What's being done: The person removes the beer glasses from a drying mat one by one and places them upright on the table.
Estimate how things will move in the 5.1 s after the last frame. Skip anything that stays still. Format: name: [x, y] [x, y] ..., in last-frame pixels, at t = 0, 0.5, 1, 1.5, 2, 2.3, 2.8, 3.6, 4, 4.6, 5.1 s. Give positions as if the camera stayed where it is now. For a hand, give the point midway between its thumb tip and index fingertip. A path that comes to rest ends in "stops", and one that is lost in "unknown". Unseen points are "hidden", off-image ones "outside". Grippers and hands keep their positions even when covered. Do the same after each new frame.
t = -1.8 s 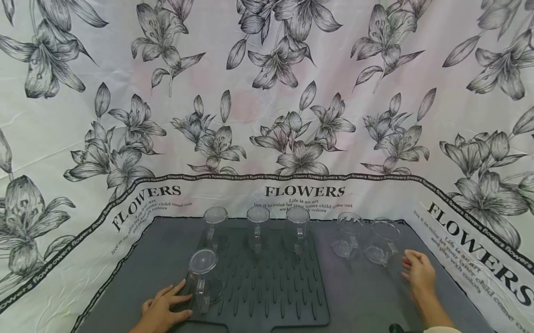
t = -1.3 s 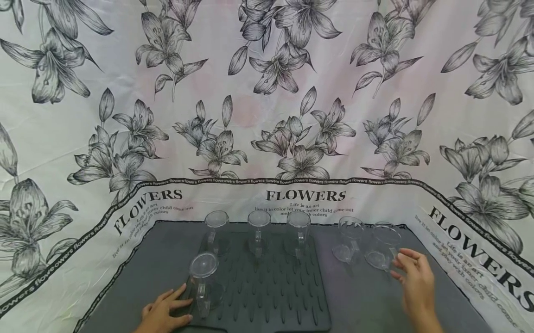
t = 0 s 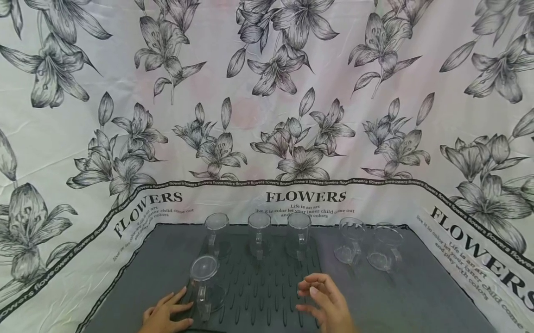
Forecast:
clear beer glass with handle: [206, 283] [206, 283] [206, 283] [206, 283] [206, 283] [206, 283] [208, 281] [232, 267] [254, 260] [292, 251] [313, 247]
right hand: [311, 279] [273, 285] [242, 287] [224, 294] [212, 299] [202, 301] [205, 301] [233, 291] [255, 284] [295, 275] [320, 267]

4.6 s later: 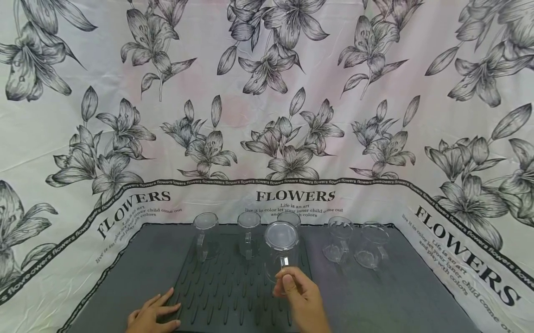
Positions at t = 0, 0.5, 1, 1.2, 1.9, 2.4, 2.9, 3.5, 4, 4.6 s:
clear beer glass with handle: [282, 250] [303, 246] [313, 246] [316, 247] [319, 248] [314, 251] [307, 256] [298, 262] [284, 255] [288, 254]
left hand: [187, 311] [188, 311] [188, 310] [188, 311] [199, 282] [246, 249] [276, 240] [276, 250] [263, 249] [269, 261]
right hand: [284, 273] [309, 266] [318, 267] [319, 268] [314, 273] [306, 279] [299, 288] [292, 294] [312, 275] [319, 265]

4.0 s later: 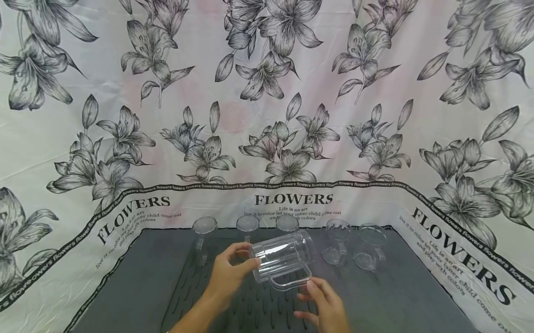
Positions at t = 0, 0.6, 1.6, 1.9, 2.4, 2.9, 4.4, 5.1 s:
clear beer glass with handle: [281, 257] [286, 255] [300, 249] [320, 241] [344, 232] [370, 228] [414, 229] [405, 244]
left hand: [261, 251] [266, 263] [250, 271] [230, 277] [206, 291] [194, 307] [189, 315] [190, 314]
right hand: [309, 276] [315, 266] [317, 271] [333, 262] [360, 250] [386, 246] [432, 240] [420, 253]

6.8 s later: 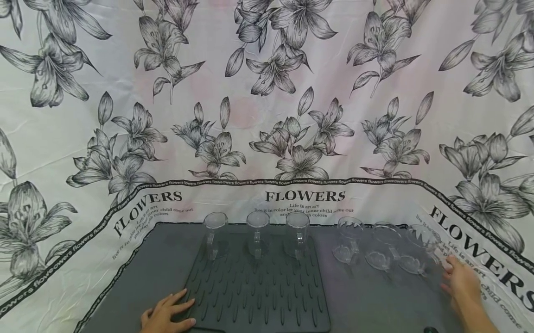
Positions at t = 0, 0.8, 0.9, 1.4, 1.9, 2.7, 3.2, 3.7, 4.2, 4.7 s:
right hand: [446, 251] [454, 242] [452, 242] [427, 242] [383, 238] [331, 234] [317, 235] [306, 237] [301, 237] [299, 239]

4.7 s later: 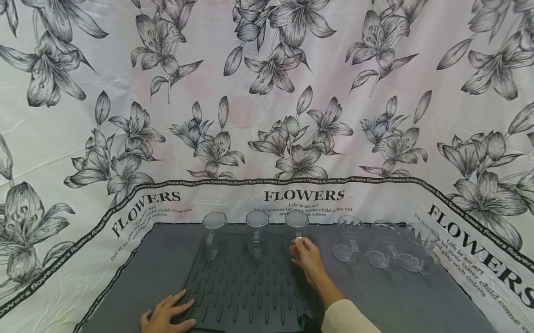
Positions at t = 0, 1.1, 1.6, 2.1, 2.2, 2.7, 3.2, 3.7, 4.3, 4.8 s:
clear beer glass with handle: [297, 232] [313, 238] [319, 239] [309, 248] [310, 248] [320, 245] [321, 246] [315, 248] [303, 249] [298, 248]
left hand: [201, 309] [201, 309] [201, 308] [201, 309] [201, 308] [201, 309] [206, 297] [241, 253] [279, 244] [280, 245]
right hand: [299, 239] [314, 252] [325, 255] [321, 259] [319, 261] [315, 268] [312, 272] [307, 275] [299, 283] [294, 282]

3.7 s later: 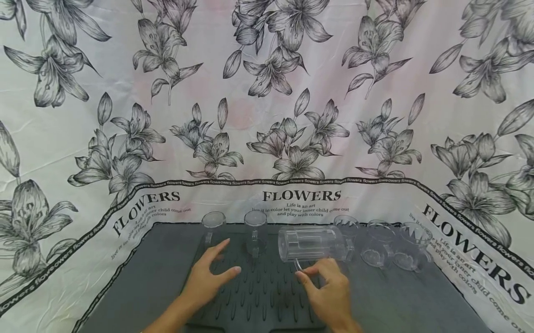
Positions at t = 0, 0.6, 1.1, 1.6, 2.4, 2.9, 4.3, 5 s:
clear beer glass with handle: [311, 245] [299, 246] [295, 245] [289, 248] [284, 244] [283, 246] [311, 245] [338, 248]
left hand: [240, 251] [277, 241] [277, 242] [274, 243] [268, 247] [270, 254] [232, 274] [208, 290]
right hand: [303, 272] [295, 279] [290, 278] [311, 260] [313, 257] [310, 253] [324, 262] [349, 267]

